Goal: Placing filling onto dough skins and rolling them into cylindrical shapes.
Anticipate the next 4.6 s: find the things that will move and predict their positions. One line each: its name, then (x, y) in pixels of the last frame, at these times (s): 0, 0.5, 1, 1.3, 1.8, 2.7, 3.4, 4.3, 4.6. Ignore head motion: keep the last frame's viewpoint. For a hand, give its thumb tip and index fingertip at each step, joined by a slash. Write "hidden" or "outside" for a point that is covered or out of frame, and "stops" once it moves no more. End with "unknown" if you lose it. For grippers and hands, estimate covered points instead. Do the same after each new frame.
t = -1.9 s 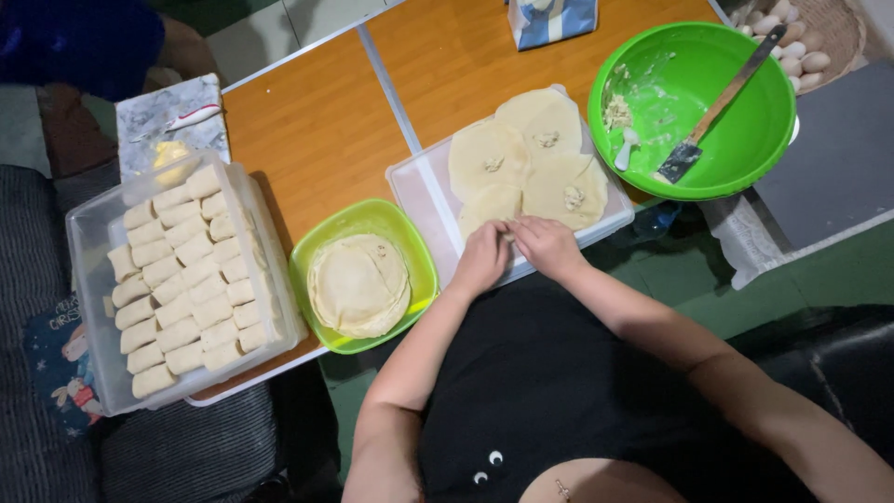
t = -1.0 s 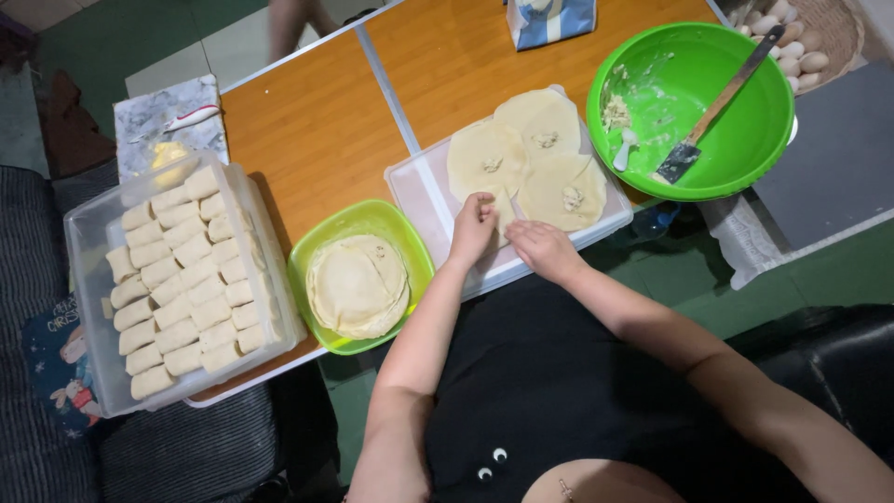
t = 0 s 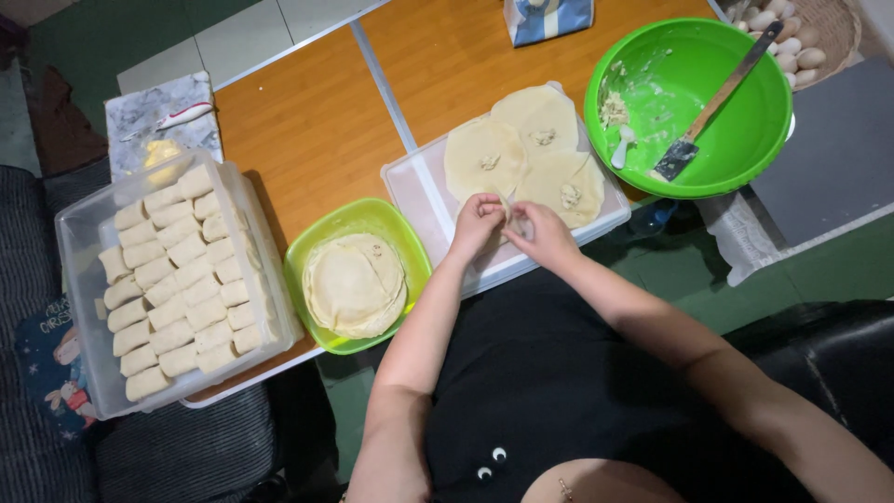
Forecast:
filled dough skin: (503, 218) (503, 216) (506, 217) (500, 220) (496, 217) (489, 220) (477, 216) (485, 207) (495, 212)
left hand: (502, 212)/(498, 199) (488, 203)/(489, 195) (497, 201)/(495, 195) (497, 200)/(489, 188) (489, 203)/(486, 190) (469, 212)/(471, 197) (461, 231)/(448, 220) (468, 206)/(467, 205) (482, 200)/(480, 201)
right hand: (504, 234)/(513, 208) (514, 207)/(515, 196) (517, 207)/(514, 196) (519, 220)/(505, 196) (516, 237)/(505, 221) (505, 224)/(496, 195) (494, 241)/(487, 223) (492, 240)/(490, 235) (505, 239)/(499, 232)

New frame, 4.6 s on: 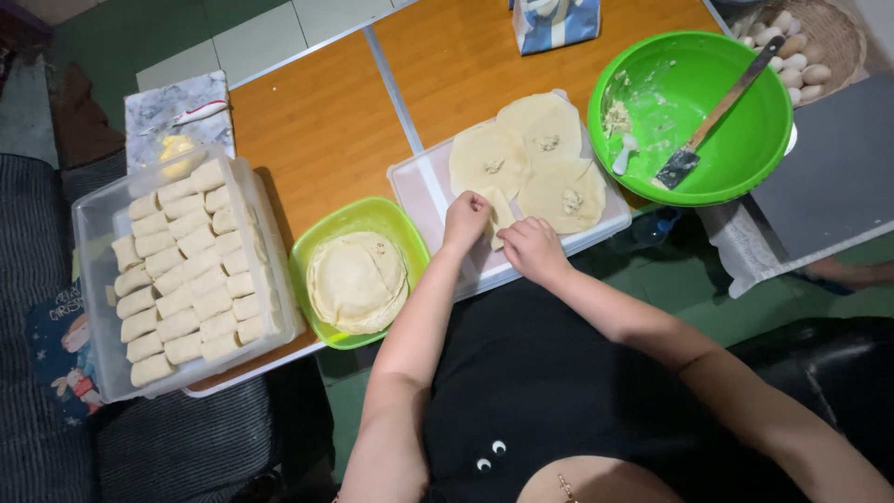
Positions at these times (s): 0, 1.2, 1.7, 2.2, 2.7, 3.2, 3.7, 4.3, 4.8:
left hand: (486, 205)/(483, 206) (485, 218)/(486, 204) (504, 258)/(494, 238) (499, 247)/(492, 236) (498, 250)/(491, 236) (496, 247)/(493, 236) (500, 262)/(494, 256) (500, 260)/(495, 252) (495, 252)/(492, 239)

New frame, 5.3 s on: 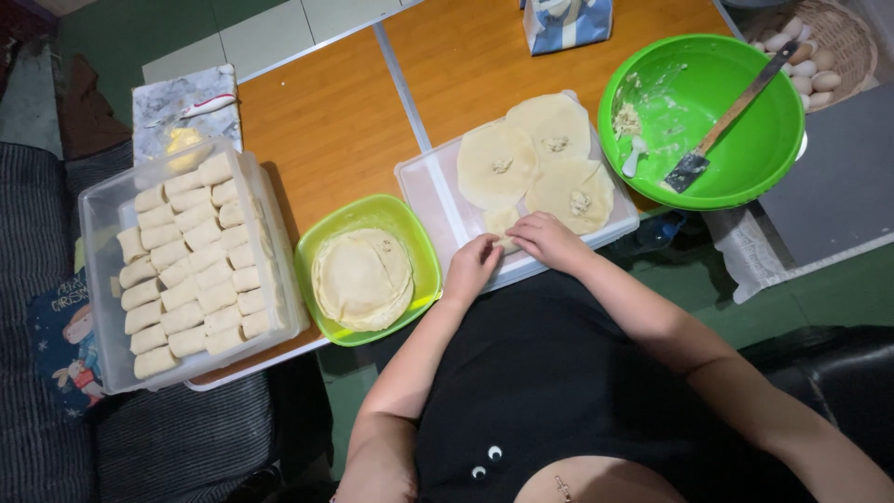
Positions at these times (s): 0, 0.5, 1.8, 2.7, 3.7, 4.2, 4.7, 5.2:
left hand: (501, 249)/(496, 239) (497, 245)/(495, 238) (502, 252)/(498, 232) (498, 254)/(499, 230) (500, 258)/(496, 244) (497, 248)/(494, 237) (496, 242)/(494, 231) (486, 236)/(483, 231)

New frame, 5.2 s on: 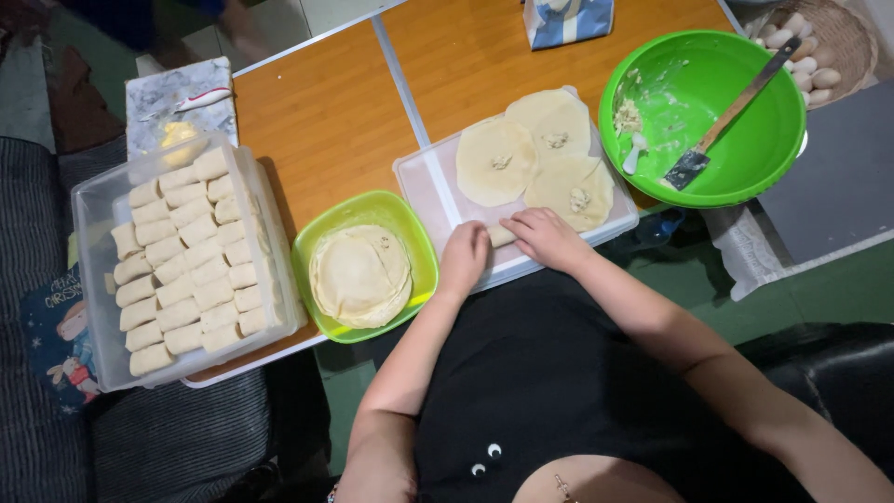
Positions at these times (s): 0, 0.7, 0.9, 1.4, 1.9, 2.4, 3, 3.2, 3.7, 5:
filled dough skin: (500, 235) (495, 239) (498, 232) (502, 237) (499, 239) (496, 245) (489, 245) (489, 245) (489, 245) (404, 243)
left hand: (485, 232)/(481, 227) (484, 228)/(488, 226) (483, 228)/(488, 220) (491, 233)/(479, 213) (495, 238)/(479, 211) (497, 240)/(489, 224) (492, 240)/(485, 226) (492, 240)/(484, 227) (492, 240)/(485, 231) (411, 240)/(403, 231)
right hand: (517, 245)/(502, 220) (506, 251)/(496, 230) (505, 244)/(500, 216) (509, 235)/(501, 223) (510, 242)/(500, 230) (505, 243)/(497, 235) (498, 245)/(492, 234) (497, 244)/(491, 234) (496, 245)/(491, 233) (507, 247)/(497, 234)

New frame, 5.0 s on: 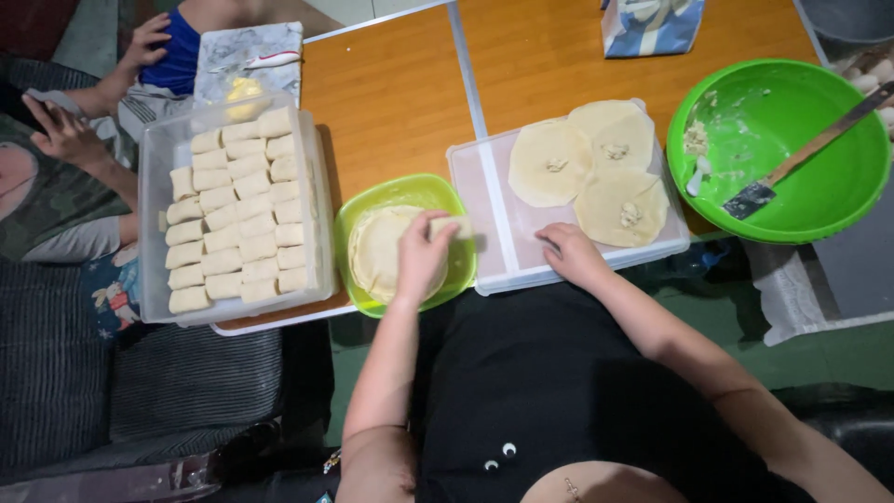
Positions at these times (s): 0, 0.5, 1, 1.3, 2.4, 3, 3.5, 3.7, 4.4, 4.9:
filled dough skin: (447, 228) (311, 193) (253, 169) (259, 144) (284, 145) (283, 145) (283, 143) (282, 144) (287, 147) (289, 140)
left hand: (455, 227)/(448, 216) (310, 190)/(301, 181) (253, 163)/(242, 160) (242, 138)/(244, 133) (271, 136)/(260, 132) (262, 138)/(257, 137) (298, 153)/(285, 153) (296, 154)/(283, 144) (285, 169)/(267, 139) (399, 139)/(398, 115)

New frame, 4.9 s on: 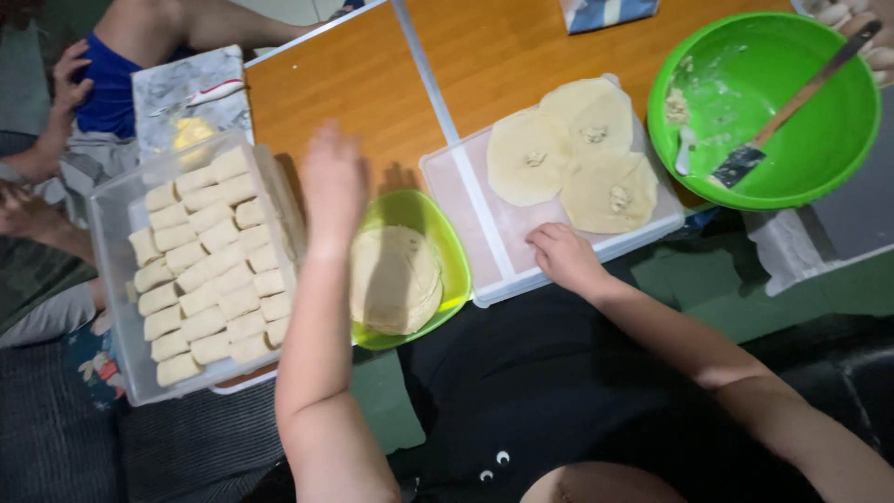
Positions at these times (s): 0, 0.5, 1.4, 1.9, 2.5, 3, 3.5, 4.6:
filled dough skin: (610, 193) (610, 193) (619, 189) (619, 190) (545, 218) (518, 223) (516, 224) (515, 216)
left hand: (358, 163)/(352, 138) (560, 239)/(560, 231) (596, 200)/(582, 182) (594, 200)/(582, 168) (514, 220)/(524, 183) (480, 239)/(488, 221) (496, 264)/(504, 256) (495, 240)/(493, 238)
right hand: (539, 252)/(531, 241) (587, 244)/(578, 233) (646, 191)/(655, 183) (650, 183)/(655, 182) (583, 220)/(590, 203) (567, 237)/(553, 227) (559, 243)/(554, 235) (541, 224)/(535, 216)

